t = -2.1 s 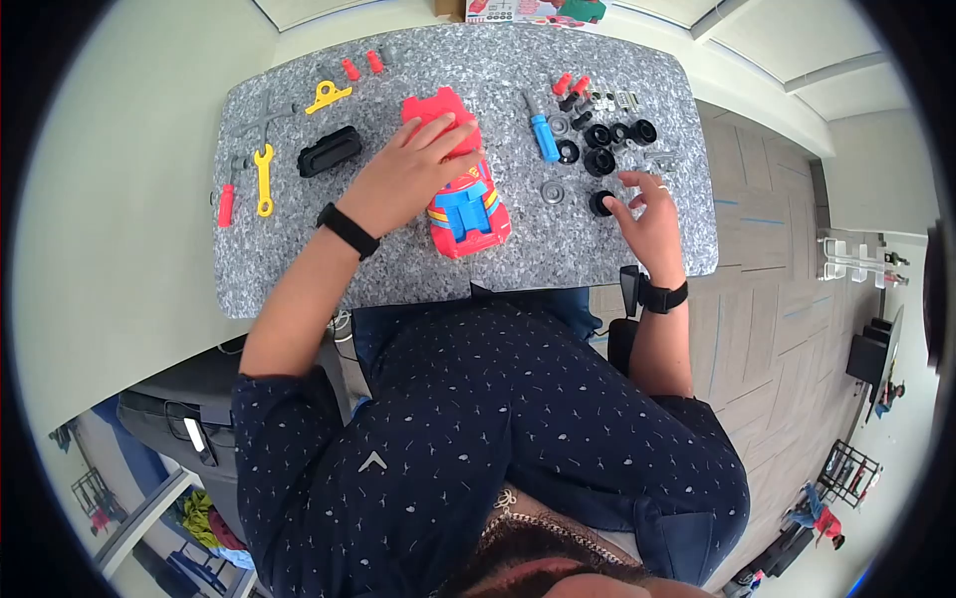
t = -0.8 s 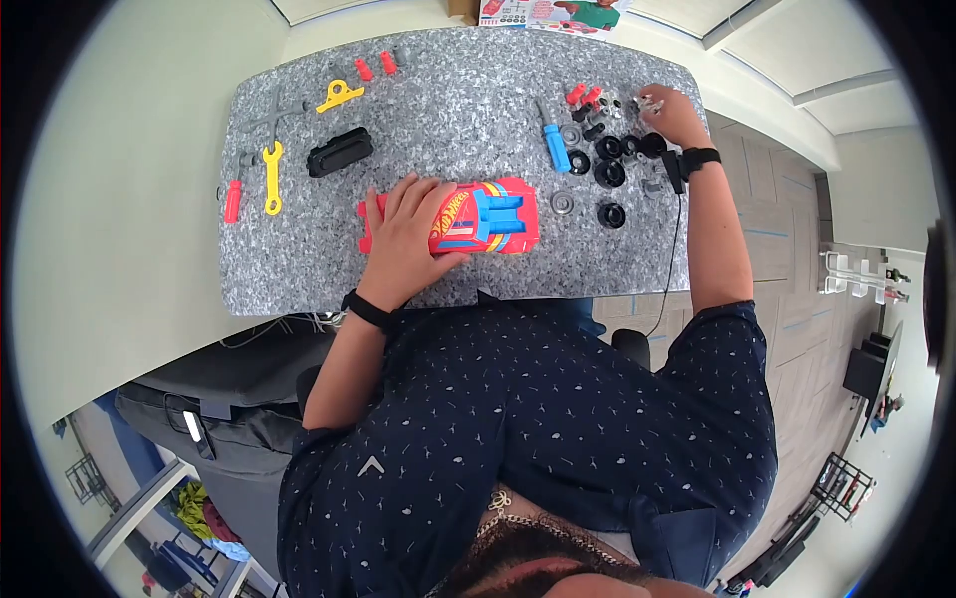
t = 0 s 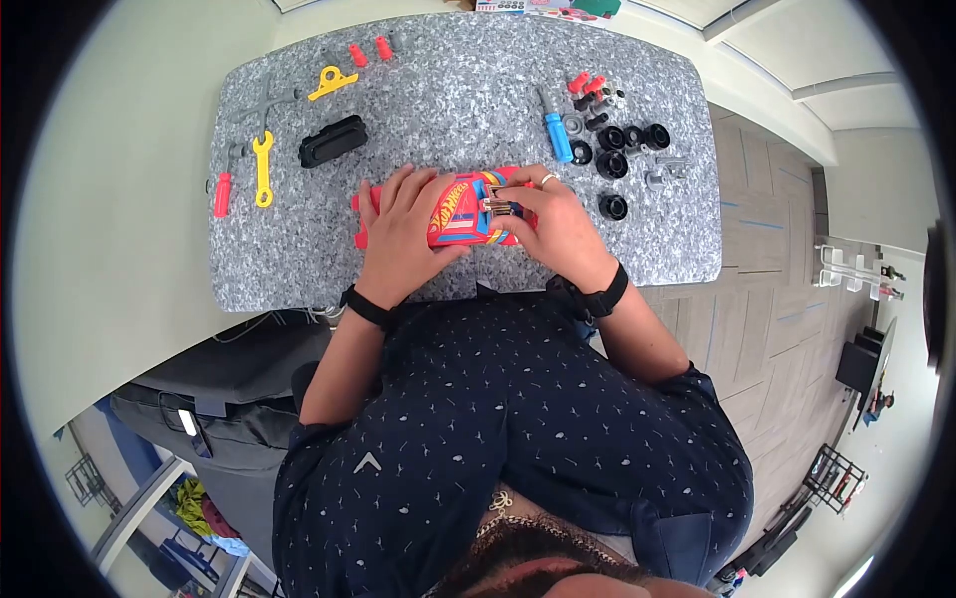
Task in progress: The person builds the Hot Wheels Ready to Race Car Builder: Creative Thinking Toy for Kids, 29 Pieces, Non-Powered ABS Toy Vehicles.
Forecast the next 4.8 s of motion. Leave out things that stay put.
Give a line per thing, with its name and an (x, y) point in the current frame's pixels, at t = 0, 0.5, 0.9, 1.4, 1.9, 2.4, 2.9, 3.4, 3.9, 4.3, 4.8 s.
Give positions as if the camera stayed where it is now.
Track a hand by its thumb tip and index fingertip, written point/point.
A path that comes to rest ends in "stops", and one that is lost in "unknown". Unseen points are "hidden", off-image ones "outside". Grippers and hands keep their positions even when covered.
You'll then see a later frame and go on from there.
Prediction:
red toy car body: (448, 209) (449, 208) (454, 201) (460, 200) (463, 199) (463, 198) (479, 195) (471, 199) stops
black toy tire: (611, 164) (611, 164) (611, 164) (619, 167) (457, 240) (431, 226) (437, 223) (422, 221) stops
black toy tire: (612, 206) (612, 206) (612, 206) (612, 206) (612, 206) (612, 206) (614, 206) (605, 191) (505, 253) (503, 278) (563, 196)
left hand: (468, 253)/(449, 179) (463, 252)/(452, 178) (468, 243)/(455, 171) (409, 267)/(411, 177) (411, 245)/(415, 187) (444, 277)/(427, 182) (439, 245)/(436, 188) (418, 241)/(426, 186) stops
right hand: (495, 224)/(500, 198) (508, 212)/(510, 196) (614, 183)/(631, 163) (610, 184)/(625, 142) (468, 266)/(453, 216) (450, 254)/(427, 206) (603, 209)/(623, 174) (587, 213)/(600, 166) (542, 202)/(548, 167) (510, 290)/(495, 262) (560, 199)/(561, 180)

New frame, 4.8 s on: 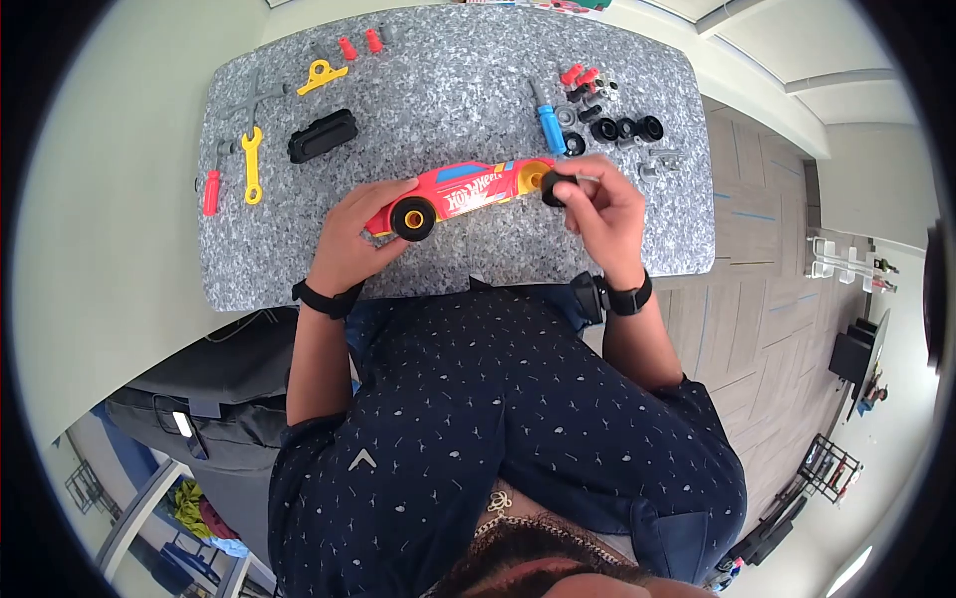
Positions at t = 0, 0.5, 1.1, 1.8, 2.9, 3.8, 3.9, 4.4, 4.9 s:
red toy car body: (463, 191) (462, 191) (462, 192) (464, 192) (442, 195) (438, 197) (433, 198) (421, 200) (423, 198)
black toy tire: (412, 218) (412, 218) (412, 219) (414, 218) (413, 219) (400, 220) (393, 222) (384, 224) (385, 223)
black toy tire: (557, 188) (544, 175) (536, 179) (538, 179) (537, 184) (527, 195) (522, 196) (511, 199) (511, 198)
gray wheel rim: (558, 186) (558, 186) (558, 186) (584, 180) (539, 181) (528, 192) (523, 195) (514, 197) (511, 201)
gray toy screw: hidden hidden hidden hidden hidden (616, 88) (616, 88) (631, 94) (532, 191)
left hand: (411, 236)/(413, 185) (410, 235)/(411, 185) (411, 236)/(412, 185) (441, 250)/(430, 170) (530, 202)/(540, 163) (529, 214)/(532, 168) (523, 215)/(525, 170) (516, 216)/(517, 171) (511, 212)/(514, 172)
right hand: (554, 191)/(554, 172) (538, 201)/(539, 177) (567, 187)/(576, 172) (583, 180)/(583, 162) (532, 193)/(552, 175) (591, 144)/(601, 121) (588, 130)/(602, 109) (608, 105)/(637, 82) (514, 200)/(511, 195)

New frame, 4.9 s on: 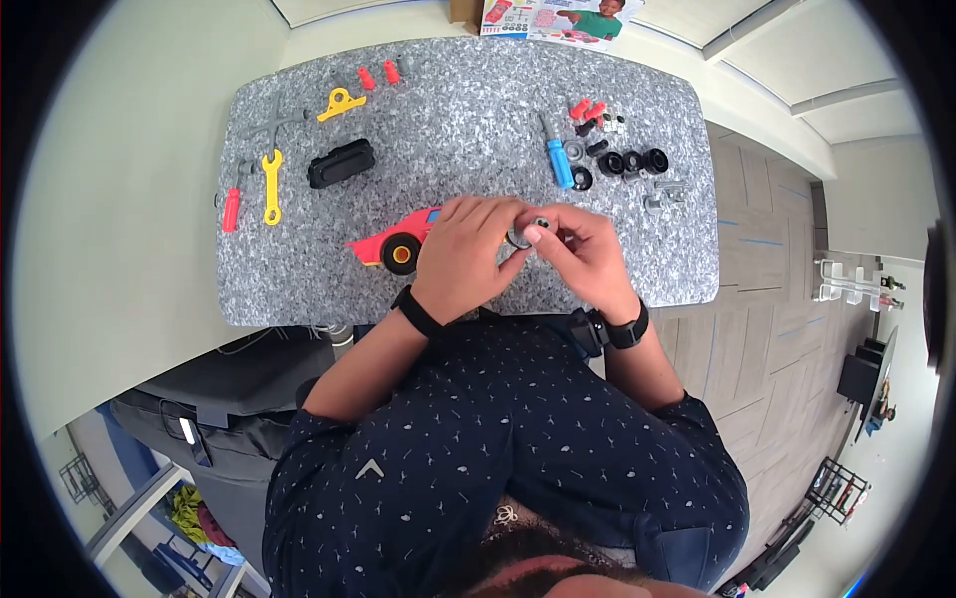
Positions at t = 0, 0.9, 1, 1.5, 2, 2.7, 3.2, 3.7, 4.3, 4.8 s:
red toy car body: (436, 230) (434, 231) (432, 230) (453, 238) (446, 239) (446, 237) (446, 238) (447, 237) (447, 231) (459, 232)
blue toy screwdriver: (557, 155) (556, 157) (556, 159) (615, 176) (559, 208) (564, 224) (558, 220) (559, 216) (551, 218) (695, 204)
left hand: (519, 246)/(523, 207) (535, 257)/(527, 207) (535, 257)/(525, 206) (536, 243)/(522, 182) (538, 234)/(536, 211) (529, 236)/(540, 199) (530, 233)/(540, 190) (529, 233)/(540, 192) (532, 252)/(538, 215) (530, 255)/(537, 193)
right hand: (522, 235)/(520, 229) (558, 188)/(570, 165) (552, 186)/(561, 159) (620, 185)/(637, 142) (556, 227)/(566, 179) (543, 233)/(551, 202) (543, 230)/(554, 196) (541, 231)/(544, 193) (539, 232)/(541, 191) (695, 184)/(703, 164)

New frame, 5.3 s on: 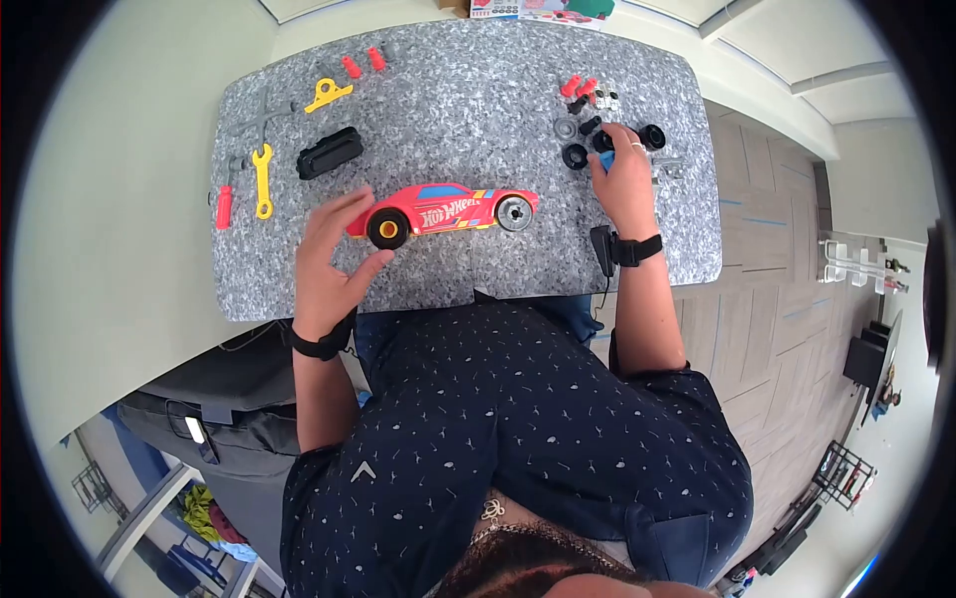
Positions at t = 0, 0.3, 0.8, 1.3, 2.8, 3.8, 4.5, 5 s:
red toy car body: (444, 211) (449, 211) (467, 215) (455, 215) (464, 215) (457, 218) (452, 227) (457, 229)
black toy tire: (388, 229) (394, 229) (416, 235) (415, 237) (416, 240) stops
black toy tire: (514, 212) (519, 212) (541, 212) hidden (536, 210) hidden (536, 206) hidden
gray wheel rim: (514, 214) (521, 212) (542, 212) hidden (538, 210) hidden (538, 208) hidden
blue toy screwdriver: (606, 160) (651, 160) (592, 175) (509, 224) (645, 128) (527, 191) (395, 239) (386, 238)
black wheel rim: (575, 155) (575, 155) (577, 161) (459, 239) (418, 240) (413, 241) hidden hidden
gray toy screw: (517, 214) (522, 213) (545, 212) hidden (541, 210) hidden (539, 208) hidden
black toy screw: (589, 124) (589, 124) (589, 124) (589, 124) (589, 124) (411, 227) hidden hidden
left hand: (391, 254)/(370, 199) (396, 256)/(381, 204) (420, 266)/(401, 208) (431, 264)/(415, 211) (423, 273)/(397, 209) (408, 245)/(400, 204) (422, 251)/(411, 216) (418, 253)/(422, 226)
right hand: (594, 156)/(605, 126) (629, 152)/(641, 132) (575, 171)/(579, 152) (466, 233)/(464, 210) (618, 118)/(624, 104) (548, 176)/(512, 136) (390, 249)/(357, 236) (406, 254)/(377, 239)

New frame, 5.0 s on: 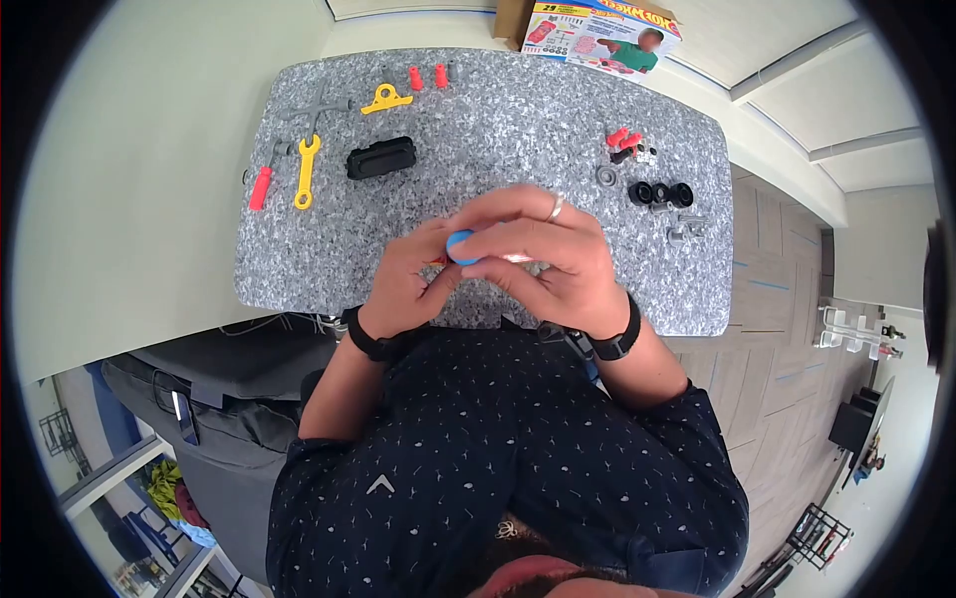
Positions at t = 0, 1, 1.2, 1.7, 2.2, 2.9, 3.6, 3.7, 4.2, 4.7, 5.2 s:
red toy car body: (511, 254) (507, 243) (506, 241) (507, 247) (512, 245) (513, 255) (511, 249) (506, 243) (583, 206) (520, 230) (528, 229)
black toy tire: (466, 264) (468, 266) (468, 266) (468, 267) (461, 259) (462, 263) (464, 251) (464, 250) (502, 250) (545, 251) (558, 247)
blue toy screwdriver: (463, 248) (464, 242) (467, 248) (458, 243) (472, 242) (474, 247) (680, 251) (672, 270) (701, 247) (686, 240) (663, 229)
left hand: (468, 271)/(478, 245) (463, 269)/(470, 228) (464, 272)/(471, 228) (461, 273)/(472, 238) (467, 263)/(472, 238) (476, 282)/(474, 240) (539, 286)/(570, 227) (549, 277)/(585, 225) (560, 212)/(603, 148) (464, 258)/(460, 214) (476, 265)/(469, 227)
right hand: (475, 268)/(459, 247) (467, 276)/(458, 249) (469, 271)/(457, 245) (473, 266)/(460, 238) (472, 267)/(474, 243) (471, 270)/(464, 244) (690, 228)/(693, 208) (671, 240)/(673, 224) (680, 230)/(688, 215) (638, 202)/(641, 180) (616, 219)/(630, 185)

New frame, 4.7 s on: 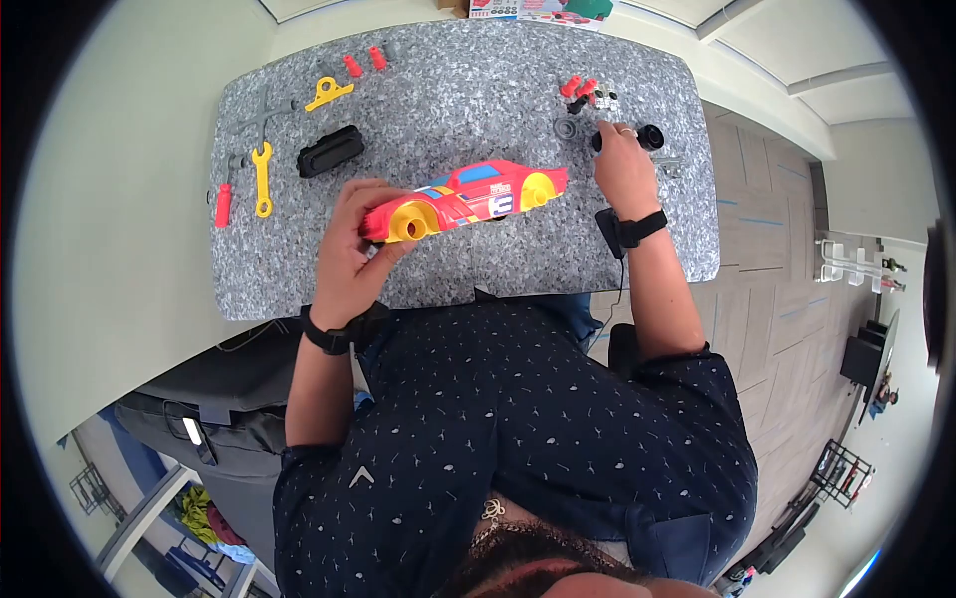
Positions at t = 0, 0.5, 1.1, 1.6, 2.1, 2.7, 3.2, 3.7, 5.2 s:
red toy car body: (466, 200) (481, 196) (499, 199) (486, 194) (492, 217) stops
black toy tire: (497, 217) (516, 210) (524, 208) (531, 208) (533, 232) hidden hidden hidden hidden
black toy tire: (600, 142) (580, 148) (433, 238) (425, 226) (429, 244) (425, 244) (426, 245) (426, 249) (427, 255)
gray wheel rim: (565, 129) (565, 129) (565, 129) (565, 129) (565, 135) (424, 245) (425, 246) (427, 248) (430, 254)
blue toy screwdriver: (654, 184) (622, 176) (490, 252) (604, 135) (584, 142) (476, 250) (467, 251) (464, 251) (482, 233)
left hand: (414, 239)/(402, 194) (433, 243)/(420, 205) (444, 249)/(434, 210) (439, 249)/(428, 213) (436, 258)/(440, 206) (452, 272)/(439, 206) (451, 270)/(430, 197) (449, 269)/(431, 194) (424, 242)/(437, 210)
right hand: (604, 150)/(604, 127) (567, 172)/(579, 133) (448, 263)/(439, 210) (570, 131)/(575, 119) (566, 153)/(560, 129) (441, 267)/(440, 249) (436, 270)/(425, 234) (438, 269)/(420, 238) (438, 247)/(448, 232)

